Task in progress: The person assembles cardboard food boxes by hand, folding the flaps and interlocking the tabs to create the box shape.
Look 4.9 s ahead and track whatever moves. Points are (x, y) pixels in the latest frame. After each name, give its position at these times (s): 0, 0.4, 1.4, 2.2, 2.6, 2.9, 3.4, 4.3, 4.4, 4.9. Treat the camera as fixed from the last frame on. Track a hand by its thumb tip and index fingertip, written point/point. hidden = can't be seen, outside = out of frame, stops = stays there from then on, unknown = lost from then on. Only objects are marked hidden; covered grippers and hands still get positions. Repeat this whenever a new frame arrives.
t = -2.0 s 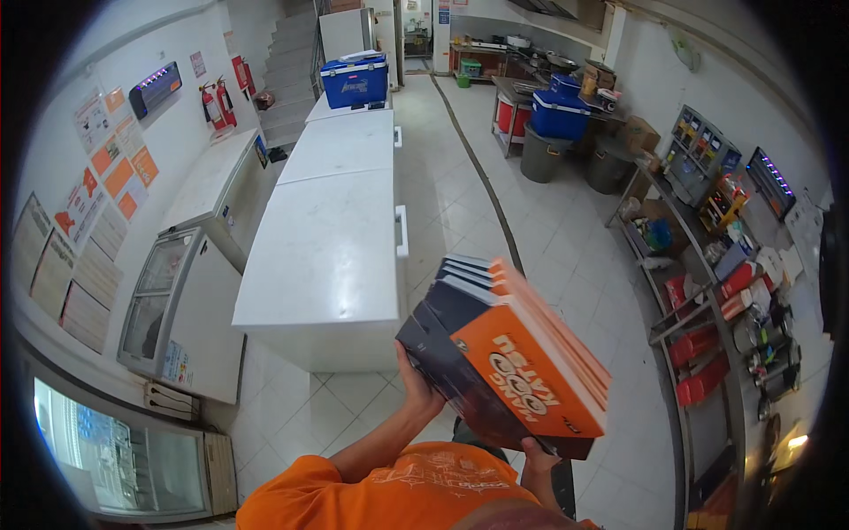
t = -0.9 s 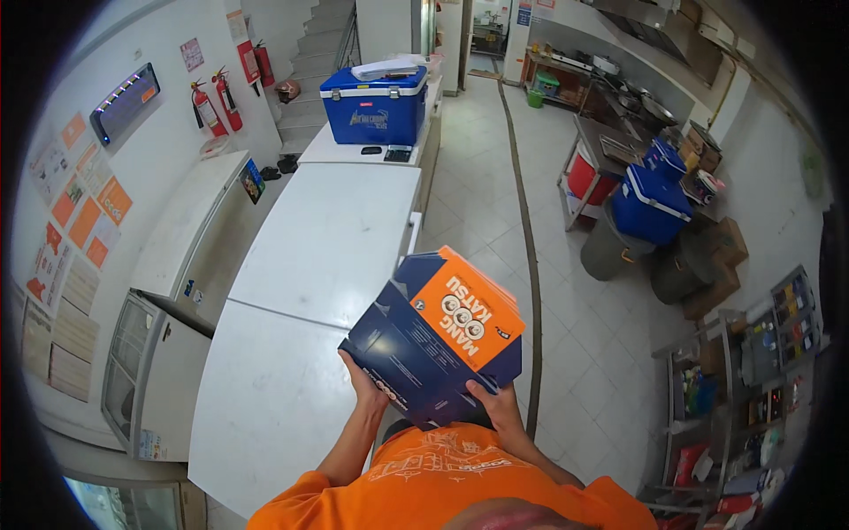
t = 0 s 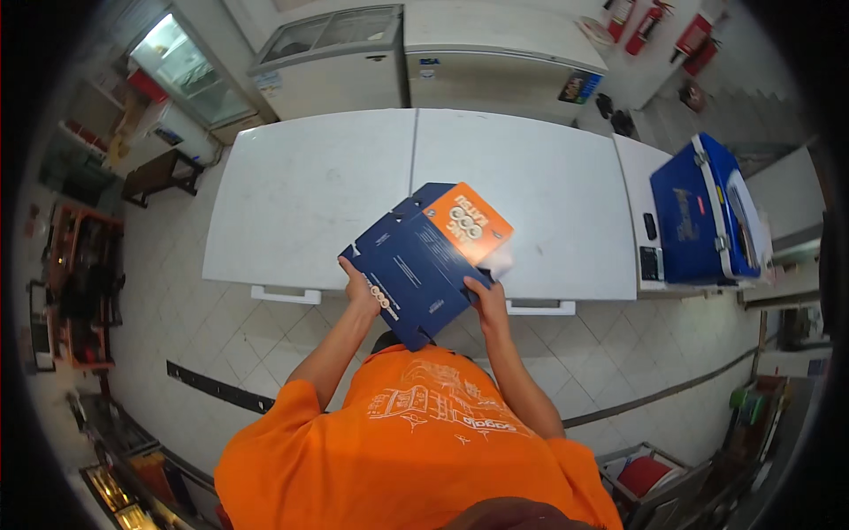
stack of flat cardboard box blanks: (422, 261) (412, 250) (416, 220) (361, 246) (363, 244) (364, 243) (362, 239) (358, 229) stops
thin bunch of cardboard box blanks: hidden hidden hidden hidden hidden hidden (387, 215) (471, 243) (475, 232) (419, 204)
left hand: (341, 252)/(375, 254) (345, 262)/(371, 257) (402, 245)/(412, 217) (329, 258)/(306, 240) (338, 259)/(308, 245) (331, 256)/(306, 241) (356, 234)/(347, 218) (409, 271)/(420, 252) (435, 283)/(443, 269) (412, 210)/(421, 205)
right hand: (467, 273)/(471, 261) (445, 238)/(445, 236) (429, 209)/(431, 213) (525, 274)/(522, 271) (514, 267)/(509, 264) (505, 261)/(499, 258) (465, 248)/(459, 244) (524, 287)/(520, 268) (531, 259)/(524, 250) (460, 288)/(451, 262)

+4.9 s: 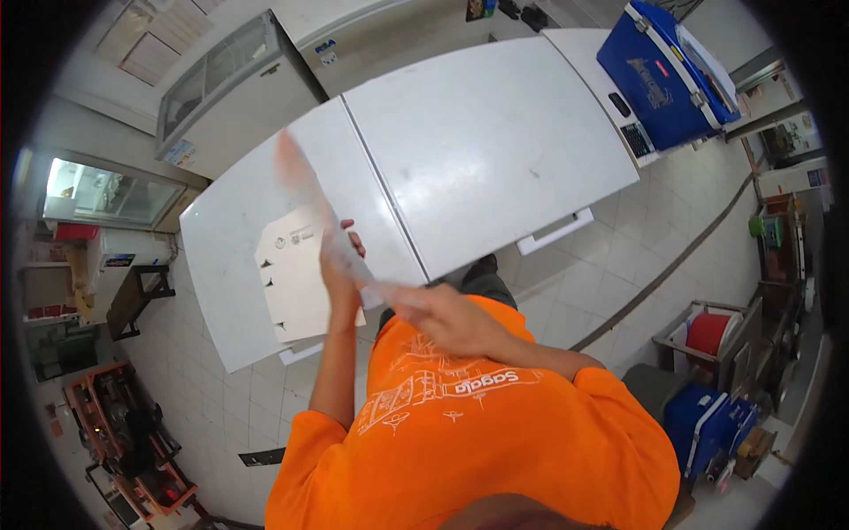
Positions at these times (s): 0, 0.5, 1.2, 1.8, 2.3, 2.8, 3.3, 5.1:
thin bunch of cardboard box blanks: (332, 228) (391, 211) (392, 196) (403, 178) (388, 177) (426, 149) (424, 145) (365, 134)
left hand: (334, 233)/(344, 219) (343, 262)/(355, 237) (349, 234)/(359, 220) (347, 200)/(347, 195) (363, 204)/(339, 164) (364, 247)/(370, 218) (373, 210)/(347, 191) (351, 204)/(349, 190)
right hand: (412, 303)/(390, 278) (477, 206)/(473, 175) (477, 198)/(476, 182) (457, 177)/(475, 143) (447, 239)/(427, 216) (520, 145)/(531, 118) (483, 166)/(503, 134) (486, 156)/(481, 136)

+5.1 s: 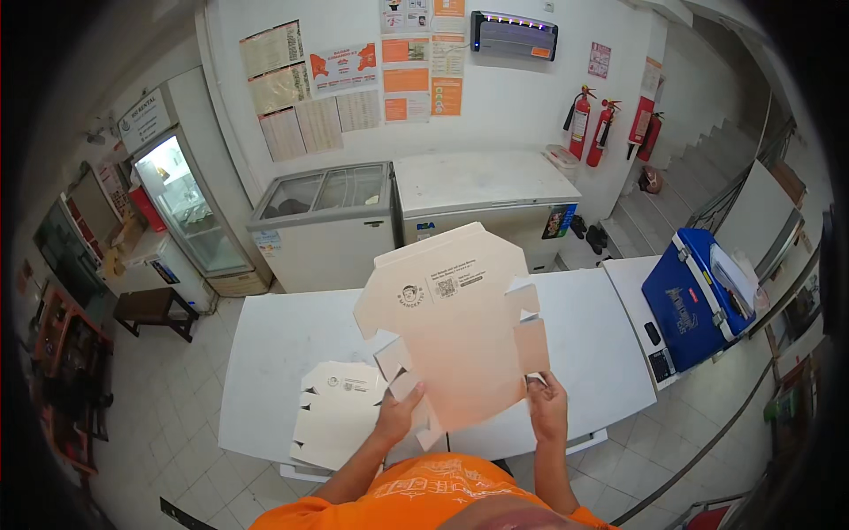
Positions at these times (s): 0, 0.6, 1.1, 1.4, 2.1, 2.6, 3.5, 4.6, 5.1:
thin bunch of cardboard box blanks: (451, 331) (546, 387) (505, 371) (488, 356) (488, 355) (541, 417) (463, 351) (420, 384) (367, 409)
left hand: (419, 382)/(420, 369) (474, 453)/(496, 414) (437, 401)/(439, 398) (431, 388)/(435, 379) (416, 396)/(427, 383) (446, 462)/(475, 454) (424, 375)/(429, 360) (344, 374)/(349, 371) (327, 428)/(302, 418)
right hand: (539, 377)/(538, 359) (556, 369)/(559, 366) (546, 385)/(543, 379) (566, 367)/(562, 355) (560, 398)/(569, 364) (563, 386)/(556, 369) (493, 409)/(489, 387) (521, 373)/(518, 363) (506, 390)/(502, 381)

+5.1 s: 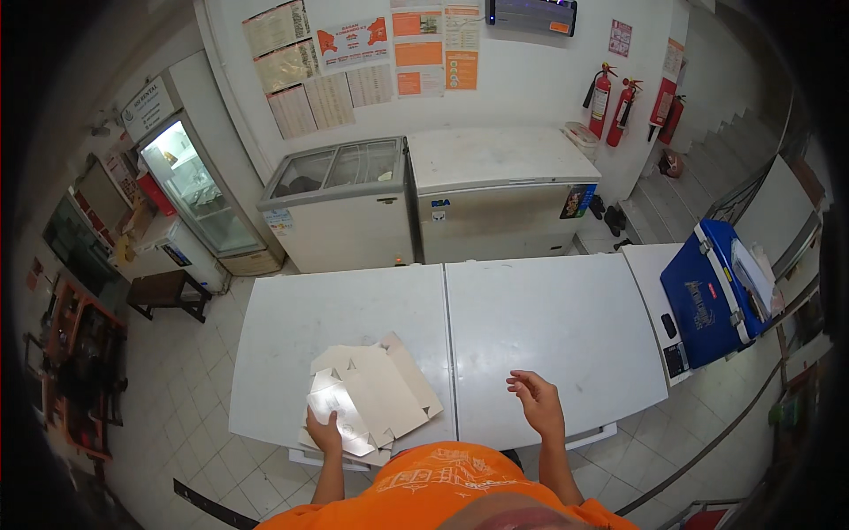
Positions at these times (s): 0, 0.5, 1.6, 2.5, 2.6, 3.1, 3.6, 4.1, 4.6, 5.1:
blue and orange cardboard food box: hidden (361, 399) (473, 377) (483, 393) (500, 403) (506, 476) (502, 453) (526, 414) (551, 438) (603, 388)
left hand: (335, 412)/(310, 402) (319, 405)/(316, 405) (457, 366)/(469, 363) (490, 411)/(495, 397) (490, 426)/(499, 411) (494, 483)/(510, 464) (507, 466)/(508, 426) (470, 442)/(477, 419) (513, 456)/(507, 449) (563, 418)/(555, 410)
right hand: (516, 380)/(512, 370) (496, 392)/(491, 380) (502, 414)/(491, 409) (496, 433)/(515, 422) (522, 434)/(529, 421) (508, 477)/(507, 461) (495, 478)/(507, 452) (574, 424)/(565, 410) (574, 433)/(576, 436) (636, 375)/(628, 379)

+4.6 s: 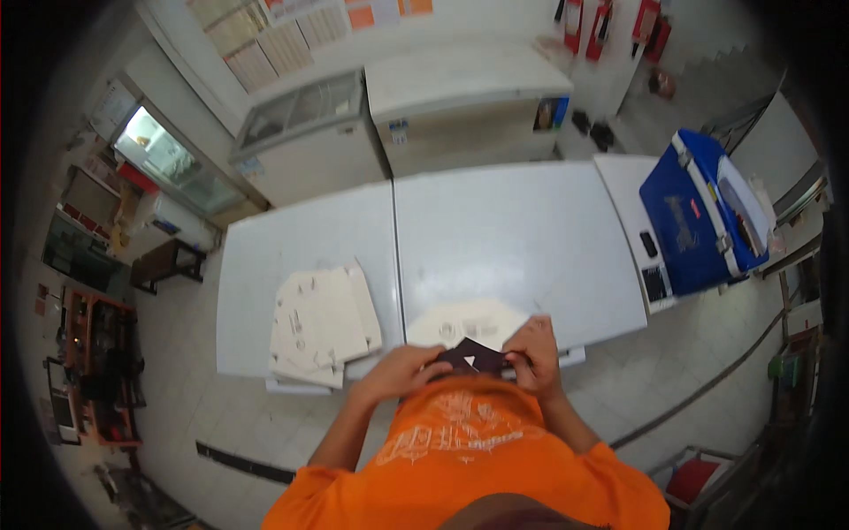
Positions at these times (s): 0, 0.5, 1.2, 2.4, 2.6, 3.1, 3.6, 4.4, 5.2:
blue and orange cardboard food box: (470, 347) (534, 294) (529, 335) (529, 306) (536, 295) (538, 300) (532, 273) stops
blue and orange cardboard food box: hidden hidden hidden hidden hidden hidden hidden (287, 304) (395, 331)
left hand: (446, 367)/(442, 360) (499, 328)/(491, 319) (523, 346)/(523, 353) (504, 292)/(514, 287) (518, 310)/(531, 310) (511, 342)/(514, 337) (401, 313)/(387, 298) (275, 319)/(274, 324) (387, 318)/(397, 308)
right hand: (508, 345)/(509, 349) (582, 285)/(575, 289) (545, 341)/(542, 328) (549, 323)/(540, 300) (549, 317)/(546, 299) (545, 336)/(545, 320) (528, 311)/(524, 295) (473, 335)/(462, 330) (429, 360)/(413, 347)

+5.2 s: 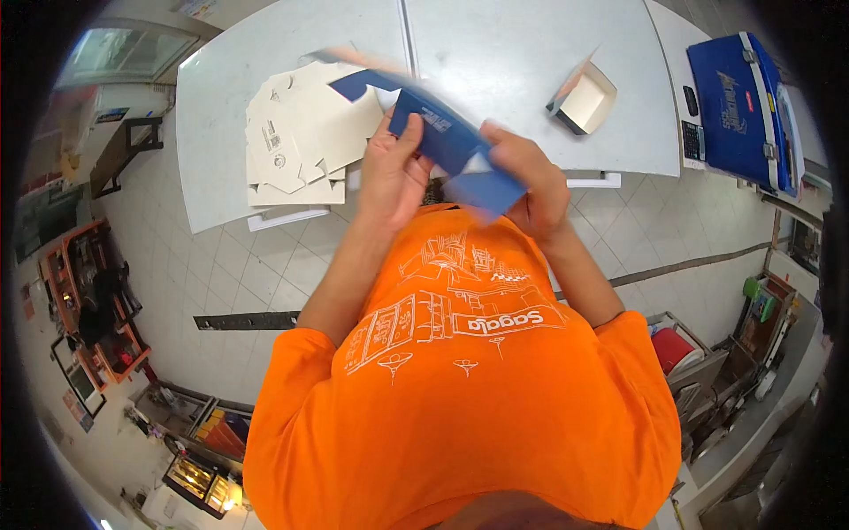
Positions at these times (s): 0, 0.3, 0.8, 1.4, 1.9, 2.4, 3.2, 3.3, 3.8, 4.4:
blue and orange cardboard food box: (431, 130) (446, 102) (504, 136) (572, 209) (587, 165) (592, 183) (600, 204) (598, 208) (590, 160) (607, 174)
left hand: (415, 112)/(425, 101) (439, 100)/(461, 96) (508, 150)/(501, 126) (580, 237)/(553, 191) (592, 217)/(544, 155) (586, 221)/(603, 214) (597, 215)/(592, 217) (601, 220)/(594, 218) (561, 167)/(562, 144) (600, 183)/(608, 171)
right hand: (483, 170)/(470, 150) (509, 166)/(505, 129) (531, 178)/(540, 150) (575, 198)/(567, 186) (608, 204)/(611, 163) (637, 185)/(625, 163) (632, 175)/(632, 169) (624, 190)/(622, 186) (611, 224)/(623, 186) (629, 206)/(635, 168)

